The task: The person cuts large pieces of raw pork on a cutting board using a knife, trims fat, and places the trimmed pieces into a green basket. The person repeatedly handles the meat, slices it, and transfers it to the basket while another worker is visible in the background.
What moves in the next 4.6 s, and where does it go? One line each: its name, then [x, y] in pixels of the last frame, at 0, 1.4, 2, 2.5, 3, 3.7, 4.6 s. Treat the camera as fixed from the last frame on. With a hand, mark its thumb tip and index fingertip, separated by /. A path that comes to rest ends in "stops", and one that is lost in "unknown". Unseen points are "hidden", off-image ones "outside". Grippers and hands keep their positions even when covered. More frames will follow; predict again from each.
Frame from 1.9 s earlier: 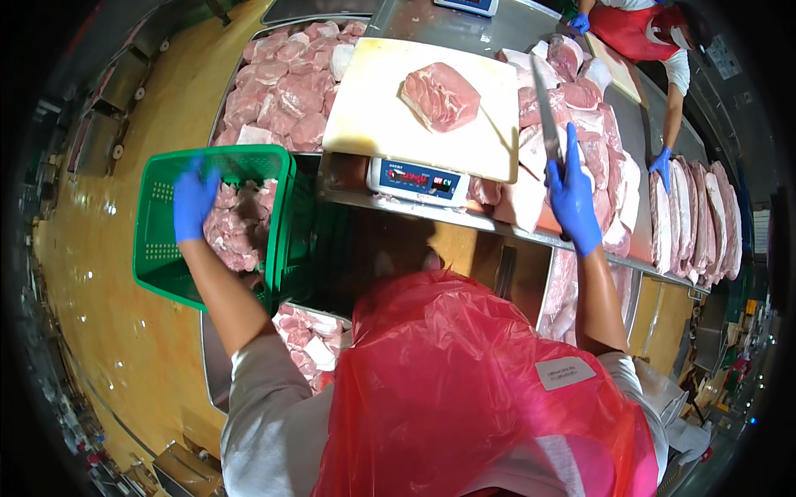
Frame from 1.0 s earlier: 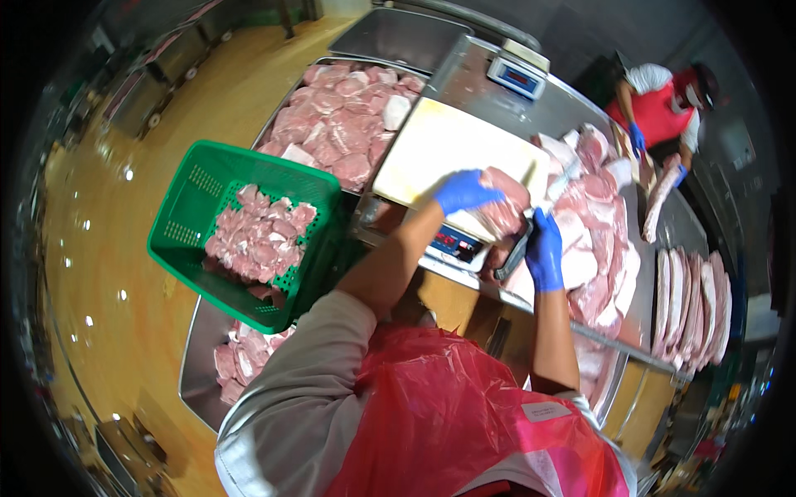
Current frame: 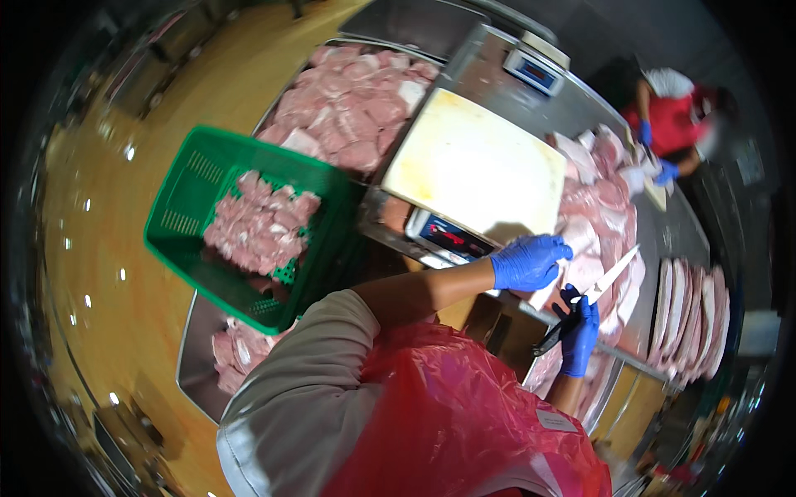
black-handled butcher knife: [591, 296] [569, 282] [597, 277] [537, 199] [510, 212] [533, 260] [536, 261]
pork loin chunk: hidden [557, 215] [561, 235] [496, 186] [507, 184] [505, 184] [499, 185]
left hand: [548, 262]/[558, 252] [557, 235]/[562, 189] [555, 232]/[561, 223] [476, 151]/[477, 148] [480, 208]/[478, 185] [449, 221]/[445, 219] [443, 223]/[441, 224]
right hand: [586, 297]/[577, 288] [570, 277]/[563, 272] [595, 280]/[591, 270] [534, 207]/[524, 199] [516, 239]/[523, 209] [558, 303]/[540, 265] [559, 301]/[542, 269]

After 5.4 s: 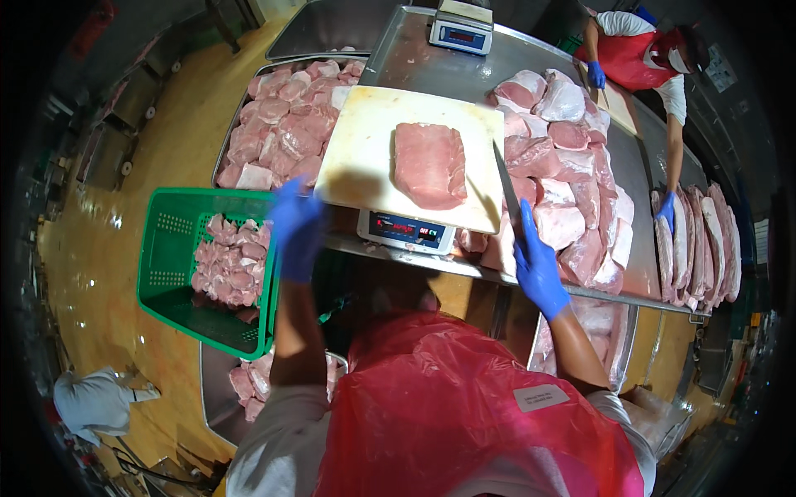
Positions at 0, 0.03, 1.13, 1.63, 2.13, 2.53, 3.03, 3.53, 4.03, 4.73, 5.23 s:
black-handled butcher knife: [512, 205] [510, 196] [463, 223] [409, 155] [461, 232] [389, 145] [464, 238] [424, 209] [529, 224] [541, 242] [397, 175]
pork loin chunk: [429, 164] [429, 164] [444, 161] [443, 154] [445, 162] [441, 157] [441, 161] [440, 164] [442, 163] [416, 159] [415, 160]
small pork slice: hidden hidden [420, 190] [405, 185] [395, 188] [402, 208] [394, 204] [385, 198] hidden hidden hidden
left hand: [319, 206]/[312, 191] [353, 191]/[349, 172] [416, 199]/[412, 202] [416, 189]/[409, 198] [386, 191]/[382, 197] [398, 215]/[392, 218] [385, 206]/[382, 210] [370, 191]/[362, 195] [234, 212]/[222, 205] [401, 205]/[411, 198] [389, 196]/[388, 193]
right hand: [518, 246]/[526, 202] [512, 236]/[524, 191] [499, 264]/[472, 226] [438, 206]/[419, 155] [500, 285]/[473, 239] [415, 203]/[398, 152] [506, 282]/[471, 238] [455, 247]/[431, 205] [523, 250]/[539, 217] [536, 267]/[553, 237] [422, 220]/[410, 175]

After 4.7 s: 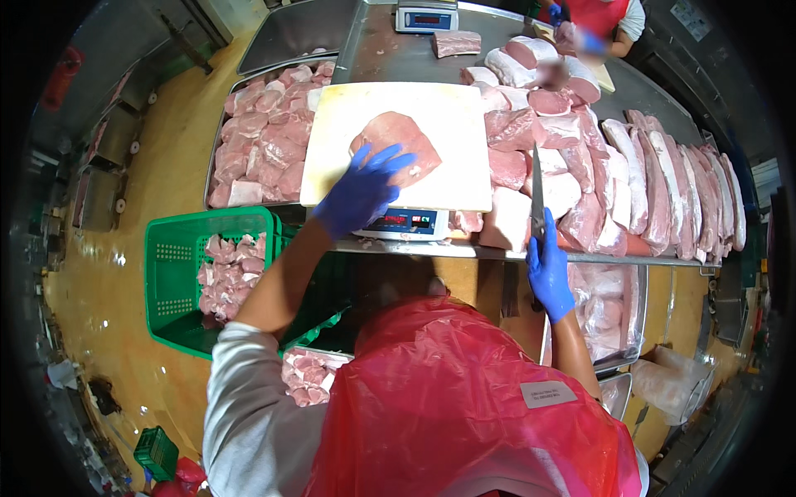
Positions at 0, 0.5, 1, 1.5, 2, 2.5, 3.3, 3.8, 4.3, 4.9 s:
black-handled butcher knife: [537, 214] [380, 168] [444, 208] [361, 174] [428, 195] [440, 207] [497, 202] [488, 190] [409, 153] [458, 212]
pork loin chunk: [397, 149] [396, 150] [397, 148] [396, 145] [396, 149] [379, 146] [379, 146] [410, 146] [424, 141] [419, 145]
pork trimming strip: hidden hidden [375, 192] [372, 194] [384, 200] [346, 191] hidden hidden hidden hidden
left hand: [389, 197]/[398, 189] [376, 190]/[374, 187] [363, 200]/[359, 199] [381, 192]/[374, 199] [390, 203]/[384, 209] [343, 195]/[339, 197] [252, 236]/[244, 236] [386, 165]/[388, 130] [395, 169]/[388, 170] [366, 164]/[354, 153]
right hand: [536, 240]/[549, 207] [413, 209]/[392, 166] [492, 235]/[450, 208] [411, 203]/[367, 171] [475, 226]/[432, 193] [486, 239]/[449, 208] [519, 237]/[504, 203] [494, 225]/[496, 185] [407, 160]/[405, 122] [496, 267]/[470, 218]

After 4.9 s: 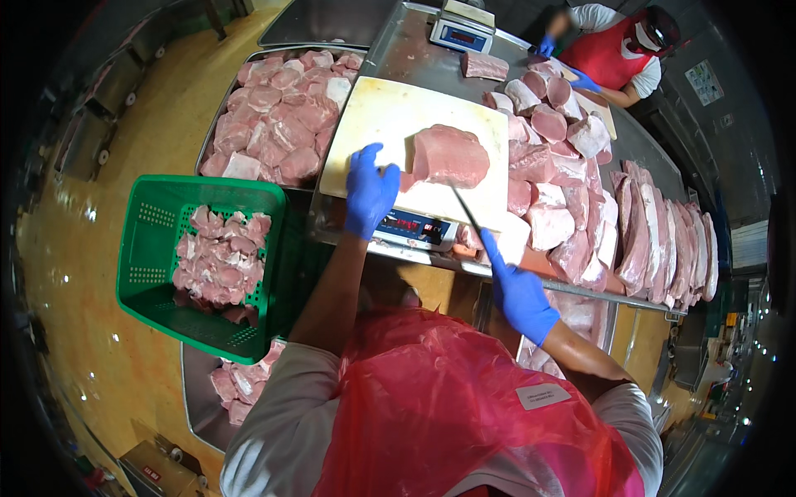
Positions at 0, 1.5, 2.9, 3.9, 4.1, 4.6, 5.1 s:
black-handled butcher knife: [476, 227] [413, 147] [516, 209] [504, 186] [523, 198] [550, 249] [576, 314]
pork loin chunk: [450, 157] [449, 156] [444, 164] [453, 185] [378, 135] [303, 126] [303, 126]
left hand: [394, 163]/[384, 149] [409, 189]/[407, 179] [233, 205]/[224, 190] [439, 182]/[444, 170] [353, 156]/[348, 128] [433, 145]/[431, 128] [499, 274]/[516, 228]
right hand: [501, 285]/[488, 235] [429, 202]/[422, 148] [514, 238]/[525, 201] [505, 184]/[493, 173] [520, 199]/[505, 184] [553, 244]/[543, 240] [572, 313]/[562, 313]

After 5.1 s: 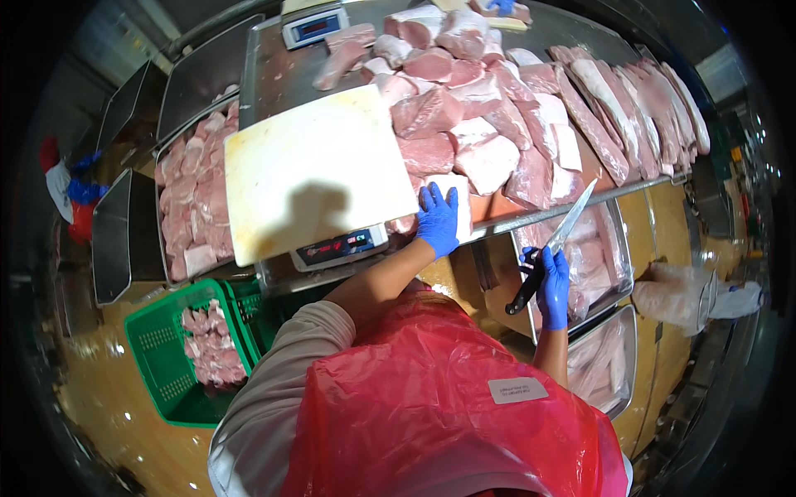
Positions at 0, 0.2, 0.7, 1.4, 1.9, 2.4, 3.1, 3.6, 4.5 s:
black-handled butcher knife: [553, 246] [543, 256] [509, 243] [395, 191] [275, 200] [354, 227] [399, 221] [322, 218] [342, 168]
fat-backed pork loin chunk: [448, 206] [442, 201] [479, 215] [297, 190] stops
small pork trimming: hidden hidden hidden hidden hidden [263, 245] [281, 239] [279, 239] hidden
left hand: [457, 238]/[450, 185] [470, 225]/[458, 173] [495, 214]/[475, 177] [261, 271]/[251, 260] [286, 217]/[285, 225] [273, 237]/[265, 235] [229, 288]/[225, 295] [283, 239]/[273, 234] [265, 187]/[260, 171]
right hand: [547, 248]/[537, 251] [539, 257]/[529, 259] [513, 224]/[501, 219] [394, 207]/[396, 210] [292, 208]/[258, 184] [413, 246]/[356, 229] [450, 239]/[404, 218] [349, 240]/[315, 199] [332, 176]/[345, 129]

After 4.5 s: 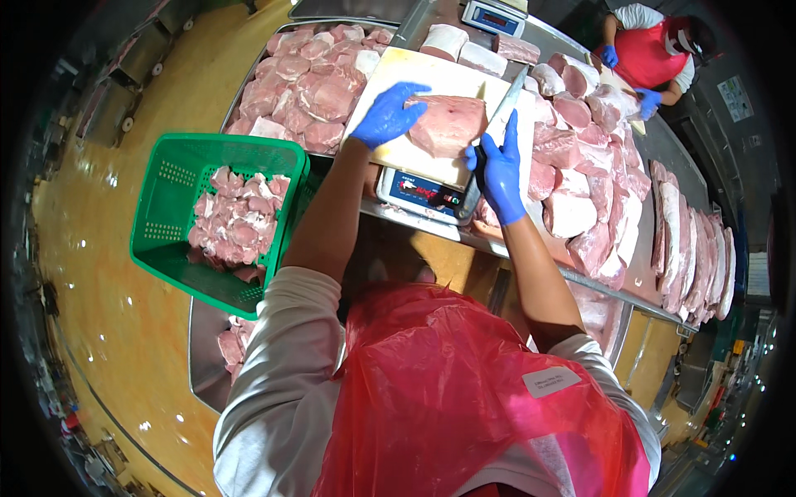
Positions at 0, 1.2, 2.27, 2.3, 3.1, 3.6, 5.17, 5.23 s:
black-handled butcher knife: [491, 139] [476, 171] [469, 178] [462, 172] [522, 176] [536, 123] [482, 208] [479, 202]
fat-backed pork loin chunk: [445, 125] [455, 129] stops
left hand: [422, 105]/[425, 91] [434, 156]/[428, 148] [446, 182]/[434, 182] [445, 182]/[434, 182] [340, 114]/[330, 84] [424, 167]/[425, 147] [401, 156]/[394, 160] [413, 178]/[405, 180]
right hand: [483, 138]/[511, 114] [492, 214]/[483, 164] [503, 216]/[475, 176] [499, 215]/[470, 175] [511, 190]/[538, 157] [521, 141]/[546, 110] [511, 253]/[487, 205] [511, 255]/[487, 206]

